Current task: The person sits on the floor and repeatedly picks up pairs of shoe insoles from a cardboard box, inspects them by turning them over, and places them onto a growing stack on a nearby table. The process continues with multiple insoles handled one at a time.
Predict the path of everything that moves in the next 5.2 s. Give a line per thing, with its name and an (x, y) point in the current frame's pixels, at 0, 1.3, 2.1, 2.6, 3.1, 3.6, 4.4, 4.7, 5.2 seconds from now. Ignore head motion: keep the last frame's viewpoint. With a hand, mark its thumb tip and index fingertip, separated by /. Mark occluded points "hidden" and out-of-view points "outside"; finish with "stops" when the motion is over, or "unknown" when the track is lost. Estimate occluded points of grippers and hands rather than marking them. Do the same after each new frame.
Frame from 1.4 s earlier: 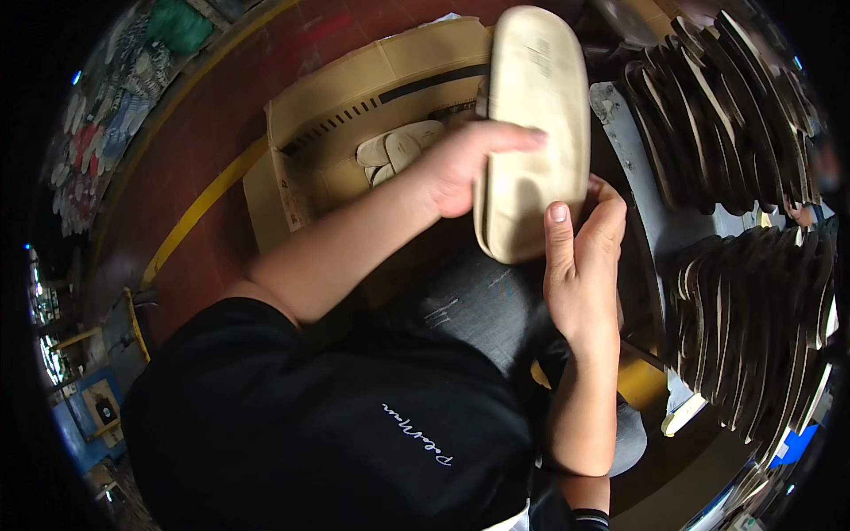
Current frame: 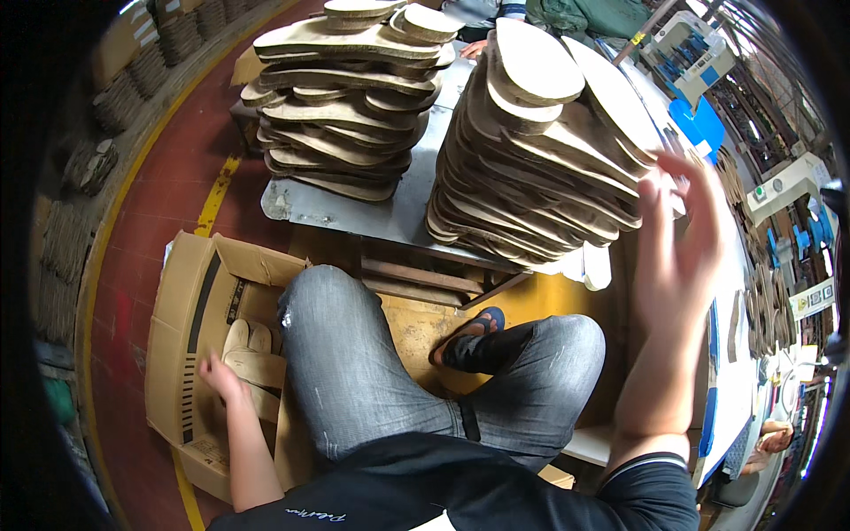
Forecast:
pair of beige insoles: (614, 102) (394, 318) (394, 365) (337, 311) (221, 317) (259, 313) (283, 348) stops
left hand: (208, 346)/(205, 350) (334, 287)/(397, 267) (309, 268)/(396, 289) (376, 308)/(388, 278) (218, 306)/(220, 304) (255, 311)/(254, 297) (288, 351)/(286, 346) (286, 351)/(289, 325) (275, 305)/(270, 291)
right hand: (642, 173)/(656, 156) (408, 394)/(420, 293) (454, 363)/(409, 352) (373, 383)/(413, 285) (453, 303)/(447, 281) (478, 314)/(478, 298) (463, 312)/(466, 298) (453, 319)/(455, 302) (488, 305)/(490, 284)

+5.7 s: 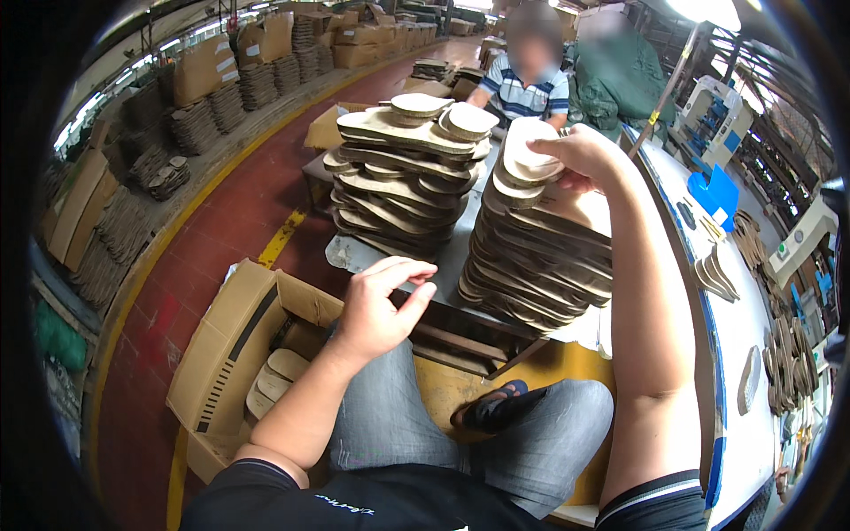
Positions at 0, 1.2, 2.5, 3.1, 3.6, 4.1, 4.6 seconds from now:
pair of beige insoles: (529, 154) (396, 318) (273, 394) (266, 378) stops
pair of beige insoles: (582, 210) (582, 210) hidden hidden (584, 221) (440, 303) (399, 357)
left hand: (429, 287)/(430, 269) (352, 286)/(419, 347) (274, 393)/(270, 382) (296, 381)/(278, 359) (403, 298)/(401, 270) (444, 354)/(467, 292) (348, 306)/(425, 351)
right hand: (527, 142)/(554, 163) (492, 256)/(471, 241) (455, 372)/(456, 358) (474, 393)/(473, 379) (615, 278)/(634, 214) (478, 381)/(524, 297) (472, 367)/(486, 291)

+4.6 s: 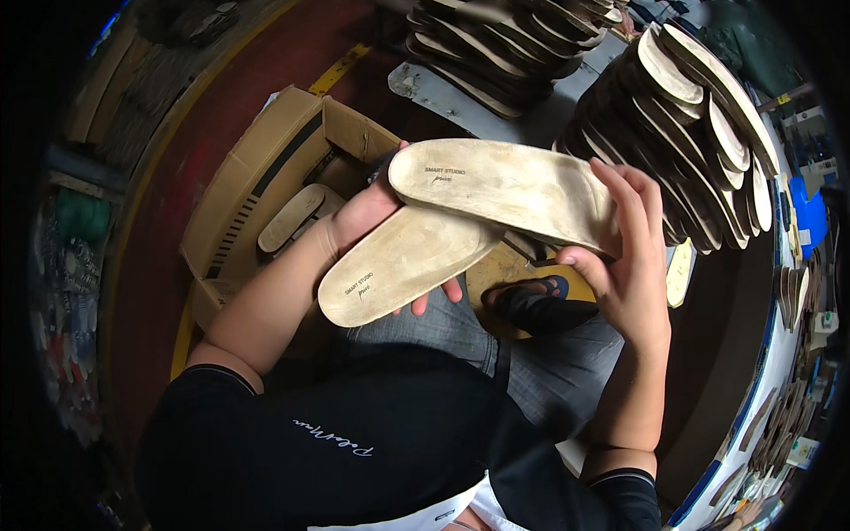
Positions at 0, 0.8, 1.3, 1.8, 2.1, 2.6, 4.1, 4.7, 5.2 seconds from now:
pair of beige insoles: (458, 219) (387, 171) (281, 165) (318, 238) (313, 234) (320, 234) (315, 222) stops
pair of beige insoles: (717, 96) hidden hidden hidden hidden hidden (705, 70) (521, 124) (508, 242)
left hand: (402, 139)/(489, 219) (381, 152)/(434, 145) (268, 151)/(277, 148) (304, 246)/(311, 244) (305, 239)/(304, 241) (309, 244)/(310, 242) (453, 156)/(456, 152) (485, 152)/(560, 136) (469, 150)/(541, 225)
right hand: (550, 262)/(597, 169) (447, 243)/(492, 182) (443, 230)/(479, 174) (487, 261)/(500, 242) (487, 252)/(499, 240) (487, 254)/(498, 245) (732, 124)/(735, 100) (519, 246)/(571, 165) (586, 289)/(606, 196)

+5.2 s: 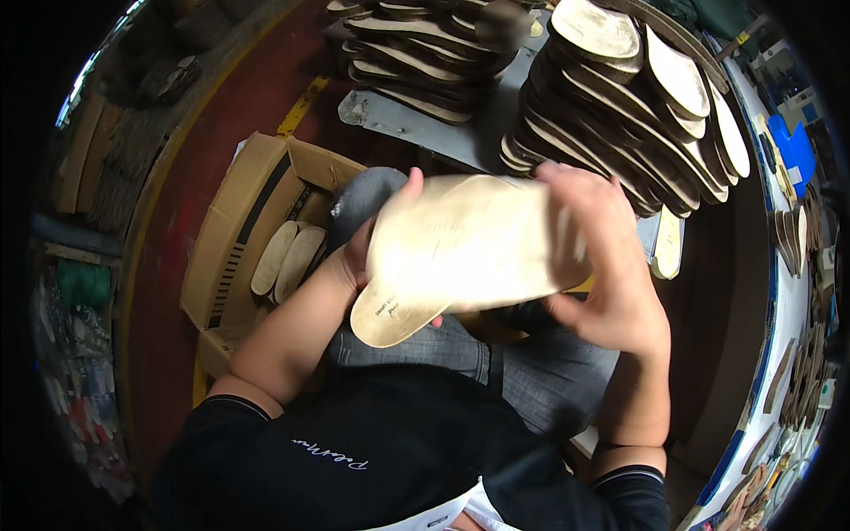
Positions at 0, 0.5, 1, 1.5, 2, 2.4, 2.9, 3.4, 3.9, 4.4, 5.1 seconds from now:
pair of beige insoles: (458, 250) (456, 266) (455, 255) (446, 190) (269, 199) (270, 224) (249, 223) (306, 296) (334, 289) hidden hidden
pair of beige insoles: (677, 36) hidden hidden hidden hidden hidden hidden hidden hidden hidden (635, 17)
left hand: (409, 167)/(495, 224) (389, 162)/(486, 203) (358, 159)/(468, 181) (395, 197)/(474, 179) (271, 198)/(280, 171) (270, 233)/(277, 200) (265, 231)/(272, 204) (305, 294)/(303, 279) (313, 288)/(318, 281) (312, 277)/(314, 281) (362, 173)/(341, 189)
right hand: (549, 280)/(541, 180) (512, 301)/(451, 273) (530, 294)/(467, 261) (423, 278)/(497, 196) (508, 238)/(507, 214) (485, 249)/(482, 235) (487, 259)/(486, 249) (497, 262)/(495, 255) (486, 271)/(489, 265) (480, 280)/(489, 268) (686, 54)/(684, 15)

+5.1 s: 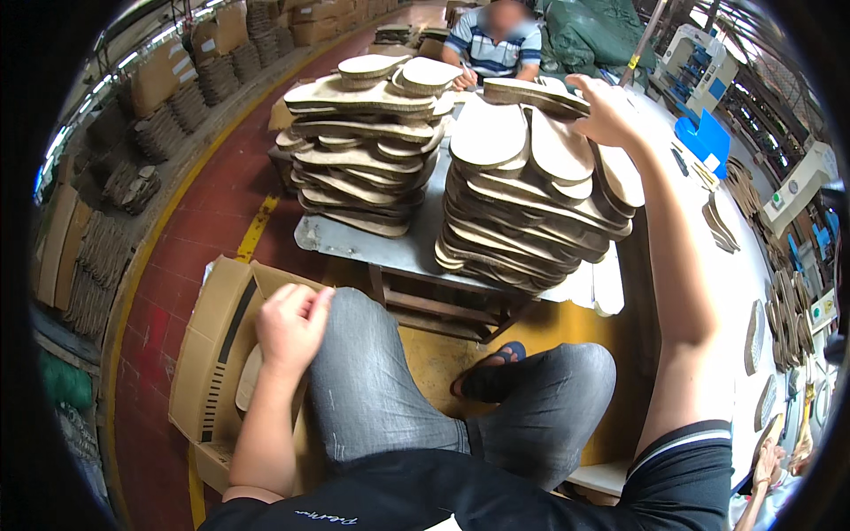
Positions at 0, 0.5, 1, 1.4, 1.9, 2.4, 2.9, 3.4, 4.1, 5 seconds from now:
pair of beige insoles: (534, 96) (539, 77) (417, 248) (430, 300) (406, 354) (397, 315) (389, 361) (377, 318) (252, 370) (270, 386)
left hand: (329, 294)/(313, 309) (391, 336)/(378, 337) (354, 277)/(384, 228) (386, 298)/(399, 279) (362, 308)/(443, 320) (359, 304)/(413, 296) (315, 282)/(396, 309) (340, 328)/(394, 299) (248, 369)/(245, 364) (296, 297)/(273, 277)
right hand: (580, 116)/(573, 79) (579, 89)/(577, 64) (487, 245)/(465, 221) (459, 318)/(448, 283) (447, 361)/(435, 344) (385, 389)/(439, 303) (457, 375)/(405, 355) (396, 384)/(427, 291) (441, 358)/(440, 335) (621, 161)/(655, 148)

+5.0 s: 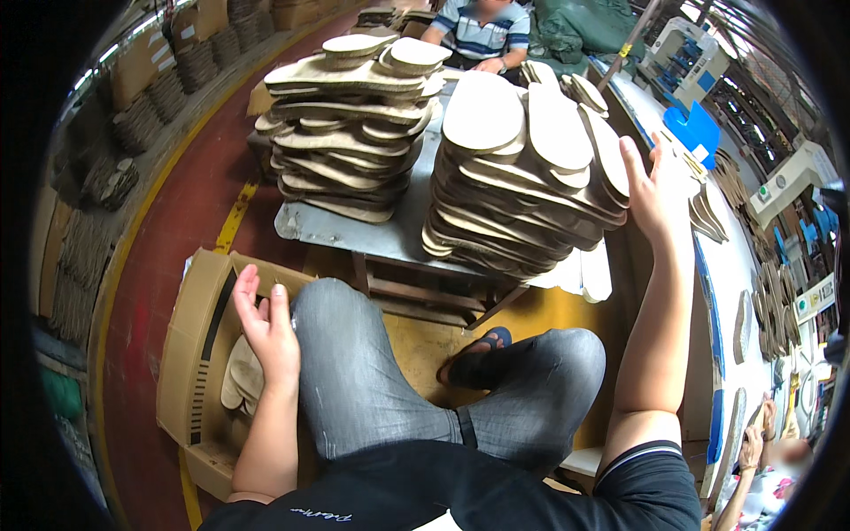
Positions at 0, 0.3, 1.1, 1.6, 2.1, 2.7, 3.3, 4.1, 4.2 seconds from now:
pair of beige insoles: (607, 155) (602, 149) (426, 278) (409, 382) (375, 318) (236, 340) (268, 421) stops
left hand: (275, 290)/(250, 271) (350, 299)/(330, 267) (328, 276)/(408, 279) (373, 307)/(439, 364) (372, 325)/(390, 302) (231, 341)/(224, 329) (259, 418)/(255, 420) (258, 416)/(261, 416) (258, 414)/(262, 415)
right hand: (611, 147)/(645, 135) (608, 152)/(618, 160) (532, 255)/(519, 252) (430, 338)/(421, 328) (419, 329)/(424, 324) (371, 346)/(369, 288) (444, 329)/(442, 311) (431, 352)/(433, 337) (430, 353)/(432, 338)

